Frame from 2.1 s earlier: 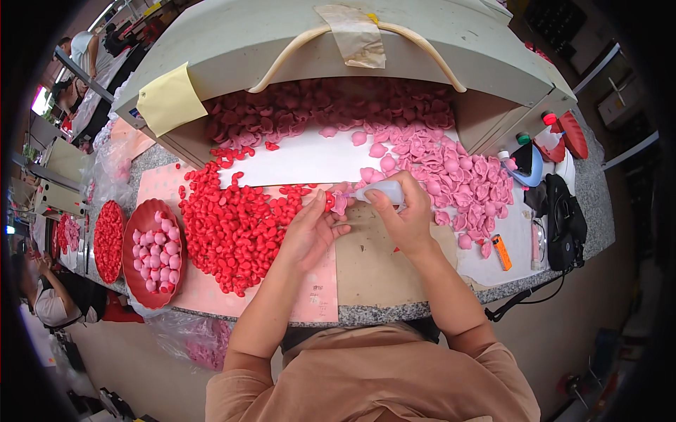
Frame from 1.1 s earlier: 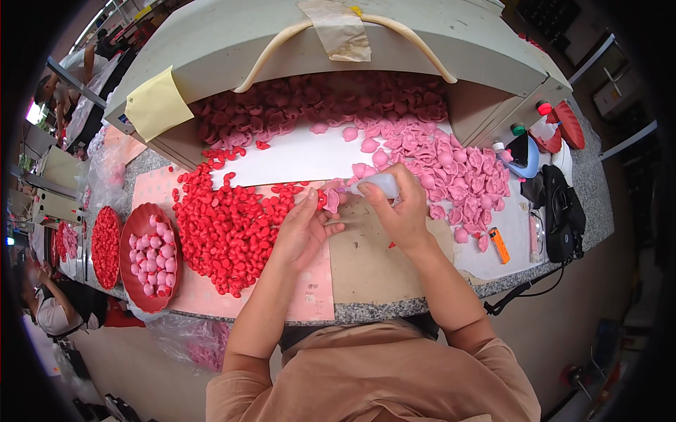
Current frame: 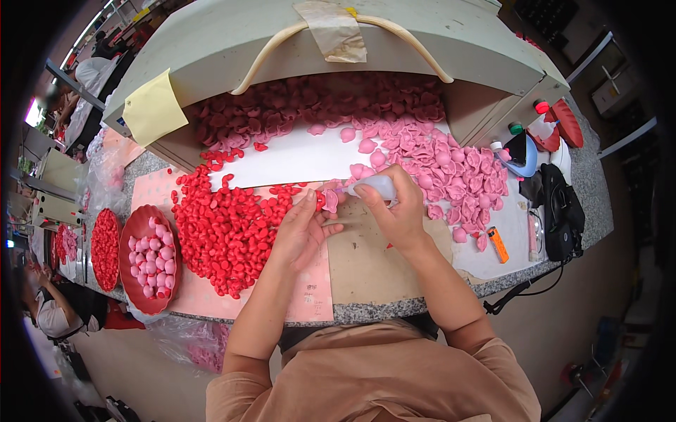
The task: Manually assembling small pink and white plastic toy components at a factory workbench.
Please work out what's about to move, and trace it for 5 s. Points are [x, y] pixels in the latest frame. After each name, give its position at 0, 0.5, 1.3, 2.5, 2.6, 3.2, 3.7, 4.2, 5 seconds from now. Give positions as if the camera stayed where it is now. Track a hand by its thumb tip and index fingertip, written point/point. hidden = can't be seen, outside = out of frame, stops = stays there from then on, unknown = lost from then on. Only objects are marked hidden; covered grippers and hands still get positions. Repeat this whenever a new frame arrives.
small translucent glue bottle with purple nozzle: [373, 189] [371, 191] [374, 189] [375, 188] [374, 190] [371, 194] [372, 190] [379, 185] [448, 160]
pink toy half-shell with red feet: [327, 199] [325, 197] [326, 188] [323, 186] [323, 186] [320, 185] [319, 184] [318, 184] [273, 173]
left hand: [309, 191]/[332, 184] [307, 192]/[327, 182] [313, 195]/[318, 174] [313, 195]/[315, 172] stops
right hand: [360, 189]/[372, 185] [358, 192]/[371, 187] [360, 190]/[376, 184] [361, 188]/[376, 182] [359, 190]/[375, 184] [356, 195]/[372, 188] [360, 191]/[373, 188] [371, 182]/[380, 181] [425, 154]/[428, 154]

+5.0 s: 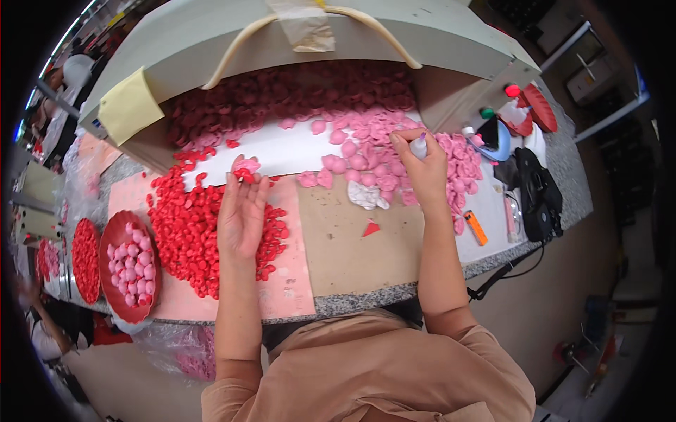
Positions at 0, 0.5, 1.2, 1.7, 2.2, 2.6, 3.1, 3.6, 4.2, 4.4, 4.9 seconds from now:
small translucent glue bottle with purple nozzle: [419, 147] [400, 194] [343, 200] [327, 232] [338, 219] [350, 202] [349, 207] [354, 206] [354, 201] [352, 200] [352, 214]
pink toy half-shell with red feet: [245, 169] [263, 174] [264, 169] [263, 174] [277, 181] [308, 191] [309, 196] [318, 202] [327, 202] [324, 203] [322, 226]
pink toy half-shell: hidden hidden [314, 222] [311, 224] [317, 216] [318, 190] [317, 194] [325, 201] [334, 195] [331, 199] [328, 220]
left hand: [227, 179]/[240, 161] [245, 182]/[259, 165] [241, 173]/[262, 158] [243, 176]/[262, 166] [254, 179]/[277, 165] [292, 186]/[310, 178] [298, 191]/[310, 182] [319, 213]/[314, 187] [330, 222]/[320, 188] [326, 221]/[319, 188] [311, 229]/[321, 196]
right hand: [396, 142]/[399, 142] [398, 195]/[392, 177] [325, 222]/[328, 208] [325, 238]/[310, 218] [327, 225]/[318, 205] [323, 205]/[320, 179] [322, 209]/[318, 185] [327, 218]/[322, 191] [334, 202]/[322, 188] [335, 203]/[321, 190] [335, 226]/[316, 215]

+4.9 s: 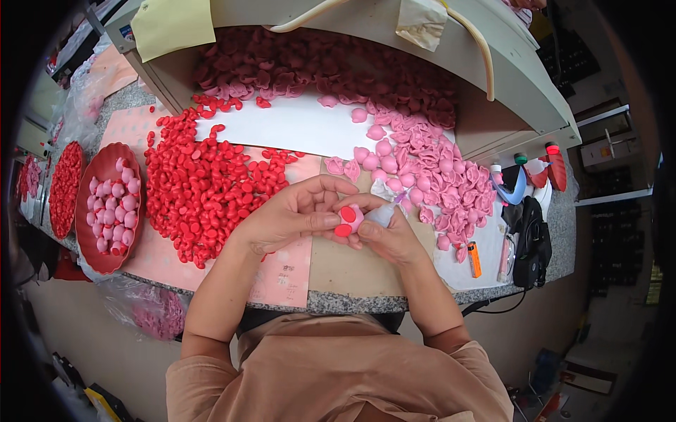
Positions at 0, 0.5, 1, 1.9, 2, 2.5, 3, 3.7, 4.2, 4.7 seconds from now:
small translucent glue bottle with purple nozzle: [380, 216] [375, 223] [373, 224] [384, 209] [378, 212] [379, 216] [378, 212] [373, 207] [353, 188] [361, 186]
pink toy half-shell with red feet: [346, 220] [340, 235] [339, 235] [349, 200] [343, 202] [344, 203] [337, 198] [332, 191] [310, 172] [319, 172]
pink toy half-shell: [355, 216] [347, 227] [347, 228] [356, 201] [350, 203] [348, 202] [340, 197] [336, 190] [314, 171] [322, 171]
left hand: [338, 222]/[352, 189] [335, 239]/[353, 194] [335, 238]/[353, 190] [342, 210]/[348, 182] [344, 214]/[351, 190] [335, 212]/[339, 196] [318, 200]/[328, 184] [312, 190]/[322, 171] [288, 172]/[300, 154] [300, 175]/[314, 161]
right hand: [361, 225]/[340, 207] [352, 239]/[330, 222] [350, 241]/[326, 221] [352, 217]/[353, 191] [348, 219]/[352, 192] [341, 218]/[349, 190] [344, 209]/[343, 187] [339, 199]/[339, 176] [317, 184]/[319, 161] [332, 179]/[328, 161]

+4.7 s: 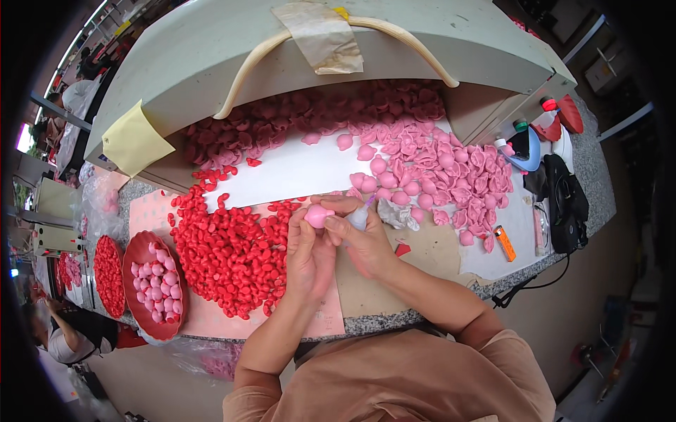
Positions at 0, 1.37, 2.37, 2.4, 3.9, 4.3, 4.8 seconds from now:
pink toy half-shell with red feet: [316, 217] [319, 219] [325, 225] [325, 225] [327, 220] [330, 220] [326, 224]
pink toy half-shell: [318, 215] [322, 216] [332, 222] [332, 221] [335, 218] [338, 218] [334, 224]
left hand: [299, 225]/[308, 209] [303, 224]/[312, 208] [330, 236]/[322, 216] [330, 235]/[322, 216] [330, 231]/[311, 208] [333, 232]/[319, 207] [330, 238]/[307, 199]
right hand: [328, 221]/[321, 204] [334, 222]/[326, 207] [337, 237]/[332, 210] [337, 238]/[332, 211] [342, 226]/[330, 206] [347, 226]/[338, 203] [343, 232]/[334, 210]

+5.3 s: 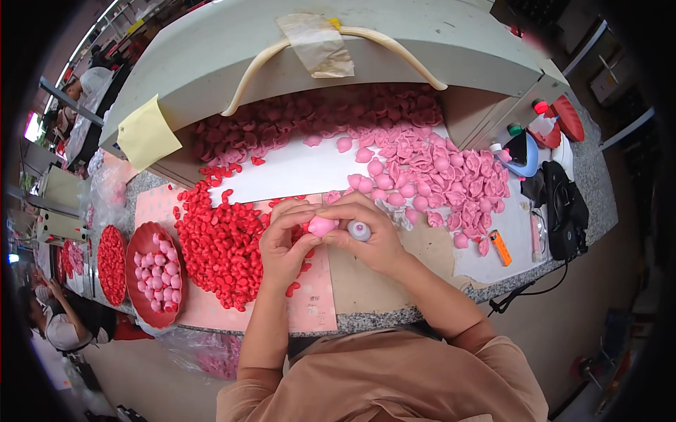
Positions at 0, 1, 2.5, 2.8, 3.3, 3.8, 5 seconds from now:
small translucent glue bottle with purple nozzle: [359, 230] [348, 224] [364, 207] stops
pink toy half-shell with red feet: [318, 227] [311, 217] [328, 215] stops
pink toy half-shell: [323, 225] [317, 212] [331, 209] stops
left hand: [324, 240]/[315, 215] [320, 224]/[295, 208] [317, 219]/[321, 207] [317, 222]/[321, 212] stops
right hand: [327, 238]/[323, 212] [330, 215]/[317, 208] [338, 215]/[330, 202] stops

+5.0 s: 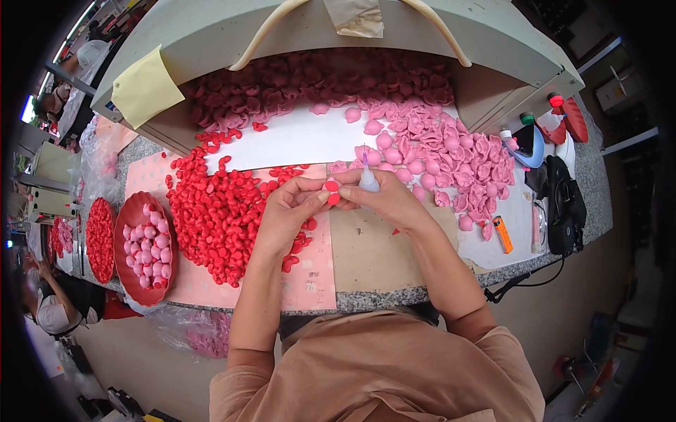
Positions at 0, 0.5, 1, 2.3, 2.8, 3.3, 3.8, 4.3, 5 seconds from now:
pink toy half-shell with red feet: [332, 191] [332, 191] [332, 191] [329, 178] [329, 178] [324, 181] [329, 174] [327, 178] [329, 183]
pink toy half-shell: [335, 185] [336, 184] [335, 184] [333, 174] [333, 176] [325, 179] [324, 175] [324, 174] [330, 178]
right hand: [343, 190]/[332, 181] [343, 190]/[332, 181] [342, 190]/[332, 182] [339, 190]/[336, 163] [341, 189]/[340, 164] [337, 195]/[332, 176] [336, 189]/[335, 160] [344, 180]/[337, 175] [340, 182]/[334, 171]

